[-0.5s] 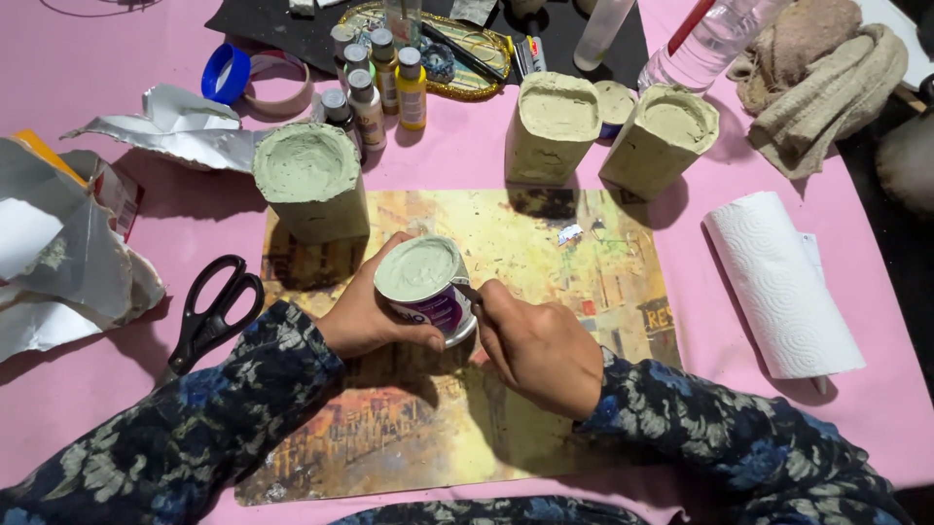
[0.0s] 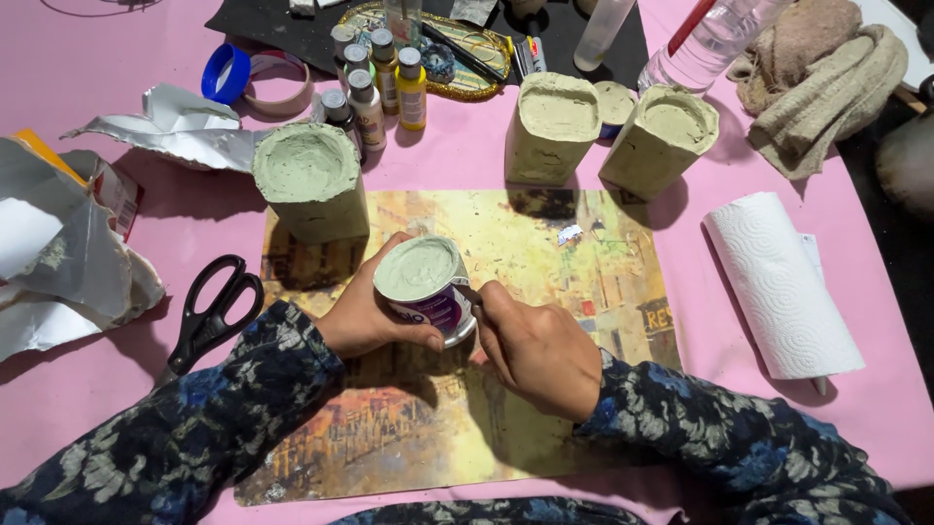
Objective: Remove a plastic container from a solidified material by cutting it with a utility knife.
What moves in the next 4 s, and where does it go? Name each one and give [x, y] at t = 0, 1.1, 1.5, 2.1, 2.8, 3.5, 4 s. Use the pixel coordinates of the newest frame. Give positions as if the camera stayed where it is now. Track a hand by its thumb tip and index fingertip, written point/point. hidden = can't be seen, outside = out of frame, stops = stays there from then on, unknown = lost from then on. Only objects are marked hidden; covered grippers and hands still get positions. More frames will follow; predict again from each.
right hand: [477, 324]/[485, 311] [480, 349]/[504, 325] [481, 321]/[492, 310] [473, 331]/[490, 312] [477, 347]/[501, 326] [491, 320]/[502, 310] [475, 319]/[485, 310]

